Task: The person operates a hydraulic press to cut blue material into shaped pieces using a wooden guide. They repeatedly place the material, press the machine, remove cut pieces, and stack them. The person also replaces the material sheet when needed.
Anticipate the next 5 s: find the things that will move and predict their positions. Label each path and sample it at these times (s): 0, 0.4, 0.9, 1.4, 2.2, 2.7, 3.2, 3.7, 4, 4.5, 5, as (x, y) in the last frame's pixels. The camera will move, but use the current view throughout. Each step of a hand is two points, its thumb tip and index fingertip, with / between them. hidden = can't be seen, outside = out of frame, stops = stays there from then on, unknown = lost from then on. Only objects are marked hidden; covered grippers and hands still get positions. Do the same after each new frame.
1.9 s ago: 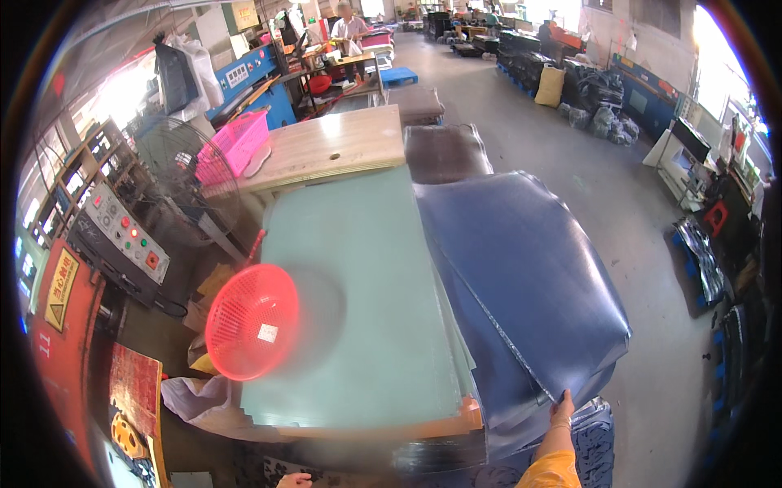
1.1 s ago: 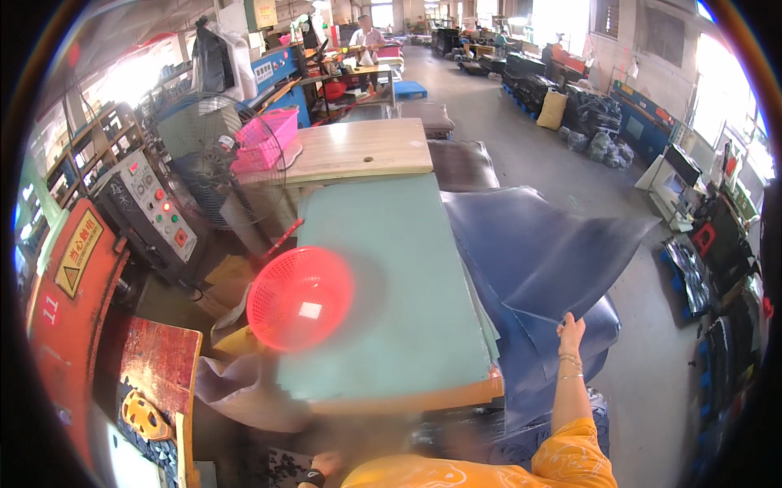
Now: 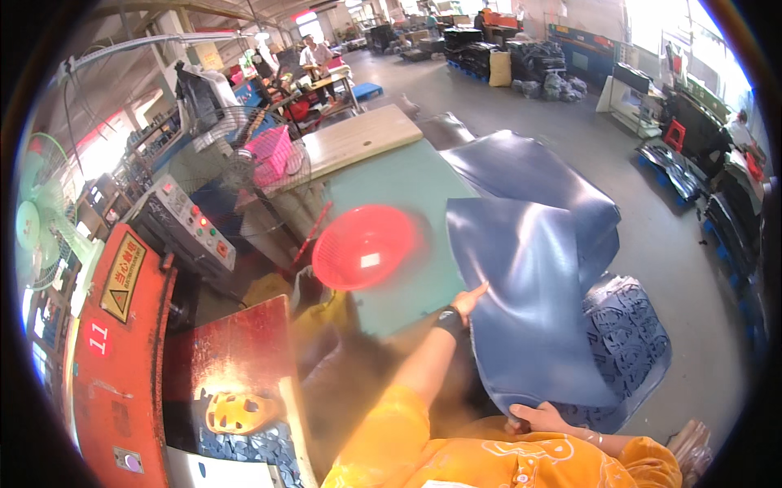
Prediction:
blue material sheet: (523, 299) (524, 284) (576, 289) (574, 189) outside outside outside outside outside outside outside
left hand: (482, 284)/(482, 296) (491, 331)/(498, 311) (543, 387)/(556, 361) (562, 423)/(553, 409) unknown
right hand: (512, 406)/(512, 411) (552, 302)/(550, 283) (574, 230)/(574, 218) (595, 159)/(582, 131) (281, 475)/(263, 457) (314, 452)/(319, 442) (363, 412)/(370, 407) (222, 437)/(226, 429) (237, 440)/(230, 425) (217, 463)/(213, 442) (250, 444)/(229, 420)

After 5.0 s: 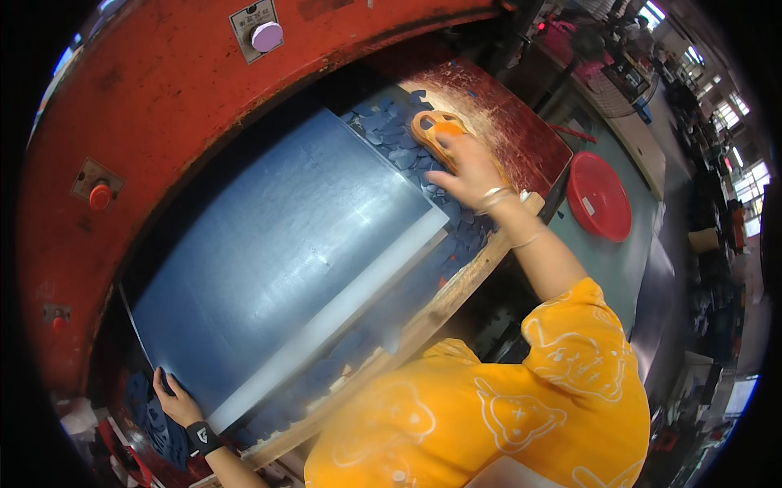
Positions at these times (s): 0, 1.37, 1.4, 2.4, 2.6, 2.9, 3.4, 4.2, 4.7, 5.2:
blue material sheet: (287, 256) (254, 254) (254, 254) (254, 254) (254, 254) (254, 254) (254, 254) (225, 251) (204, 223) (204, 223)
orange cutting die: (455, 146) (322, 330) (299, 338) (174, 324) (170, 318) (173, 323) (154, 344) (125, 307) stops
sliding press tray with wooden rail: (397, 348) (397, 348) (397, 348) (397, 348) (397, 348) (397, 348) (397, 348) (279, 383) (241, 305) (269, 245)
left hand: (164, 374)/(155, 367) (189, 379)/(179, 368) (190, 379)/(180, 367) (218, 403)/(197, 385) (219, 410)/(198, 393) (223, 404)/(200, 390) (220, 405)/(204, 400) (213, 402)/(206, 397) (194, 343)/(191, 343) (176, 330)/(176, 332)
right hand: (428, 181)/(438, 141) (405, 345)/(329, 295) (362, 350)/(301, 300) (197, 354)/(178, 316) (200, 352)/(184, 310) (207, 343)/(180, 311) (189, 364)/(162, 334) (227, 294)/(215, 266) (260, 23)/outside (231, 280)/(230, 267)

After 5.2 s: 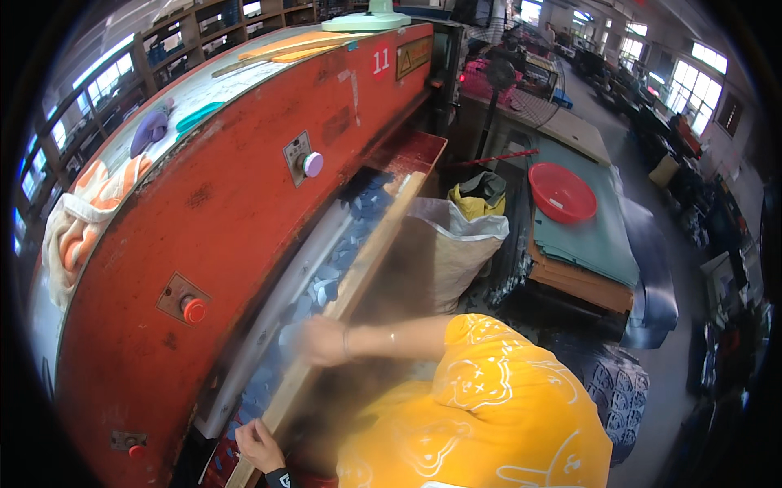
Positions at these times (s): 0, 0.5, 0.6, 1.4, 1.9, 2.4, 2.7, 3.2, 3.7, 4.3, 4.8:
blue material sheet: (266, 311) (266, 311) (266, 311) (314, 356) (335, 355) (250, 330) (250, 330) (250, 330) (250, 330) (250, 330) (330, 365)
orange cutting die: (211, 396) (211, 396) (211, 396) (256, 447) (285, 412) (226, 374) (226, 374) (226, 374) (226, 374) (266, 379) (328, 344)
sliding press tray with wooden rail: (336, 311) (323, 337) (319, 367) (415, 459) (415, 459) (385, 416) (340, 386) (316, 367) (323, 369) (431, 413) (431, 413)
left hand: (257, 422)/(256, 424) (261, 421)/(263, 425) (272, 426)/(275, 430) (349, 448)/(284, 455) (348, 447)/(303, 443) (372, 431)/(360, 423) (314, 403)/(308, 399) (286, 382)/(285, 391) (292, 387)/(292, 399) (332, 403)/(276, 403) (369, 398)/(326, 398)
right hand: (306, 355)/(300, 345) (317, 367)/(311, 353) (324, 366)/(325, 354) (316, 445)/(267, 414) (341, 398)/(302, 377) (304, 230)/(311, 189) (302, 126)/(338, 104) (334, 330)/(326, 325) (343, 339)/(332, 328) (322, 398)/(278, 364) (363, 347)/(327, 315)

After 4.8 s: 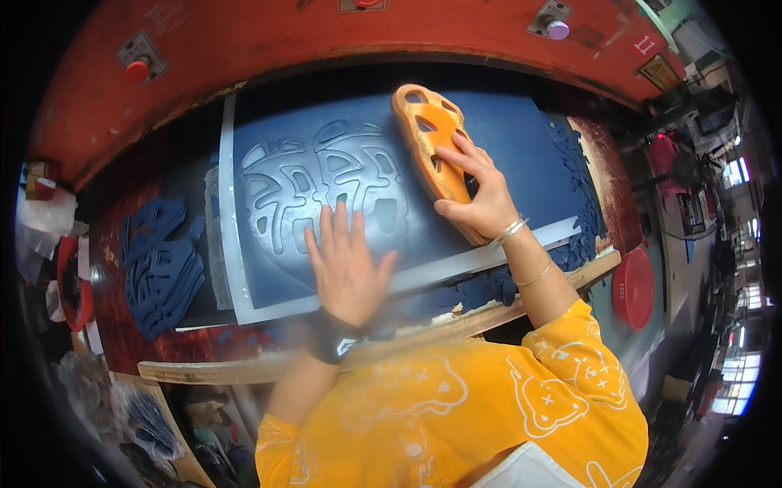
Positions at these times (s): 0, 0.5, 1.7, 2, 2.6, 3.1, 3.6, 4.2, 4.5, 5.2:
blue material sheet: (397, 189) (387, 158) (378, 107) (376, 98) (376, 98) (385, 150) (392, 191) stops
orange cutting die: (440, 159) (431, 134) (407, 84) (407, 84) (416, 131) (496, 136) (509, 140) (582, 246) stops
sliding press tray with wooden rail: (409, 338) (409, 338) (389, 185) (394, 185) (424, 322) (424, 322) (424, 322) (448, 307) (452, 302) (457, 307)
left hand: (388, 254)/(356, 215) (382, 239)/(366, 204) (373, 163)/(365, 167) (376, 167)/(367, 173) (427, 193)/(381, 152) unknown
right hand: (440, 206)/(439, 152) (449, 163)/(450, 122) (433, 179)/(435, 160) (429, 188)/(437, 164) (404, 192)/(409, 132) (497, 178)/(496, 128) (518, 157)/(529, 126) (581, 196)/(617, 172) (503, 294)/(503, 276) (518, 304)/(509, 281)

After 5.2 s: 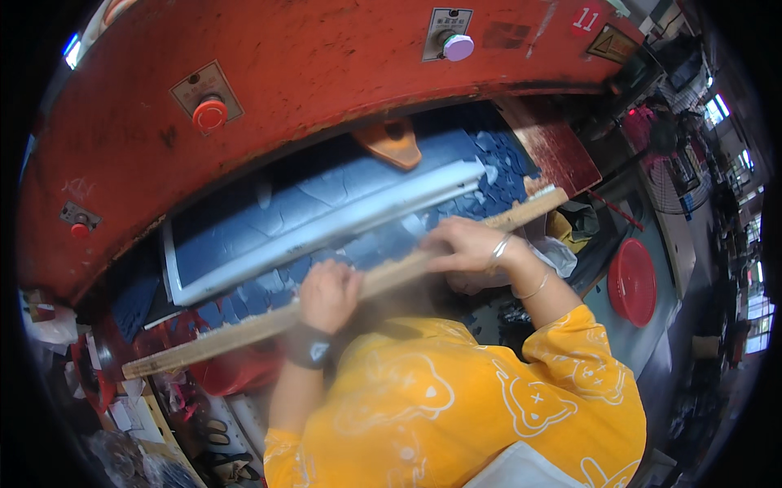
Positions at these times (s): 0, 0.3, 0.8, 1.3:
blue material sheet: (324, 189) (324, 189) (311, 176) (314, 155)
orange cutting die: (391, 142) (351, 87) (375, 57) (401, 51)
left hand: (358, 275)/(349, 279) (374, 187)/(357, 164) (413, 189)/(385, 152) (423, 147)/(377, 108)
right hand: (432, 264)/(424, 244) (381, 163)/(385, 112) (425, 114)/(416, 92) (428, 108)/(417, 88)

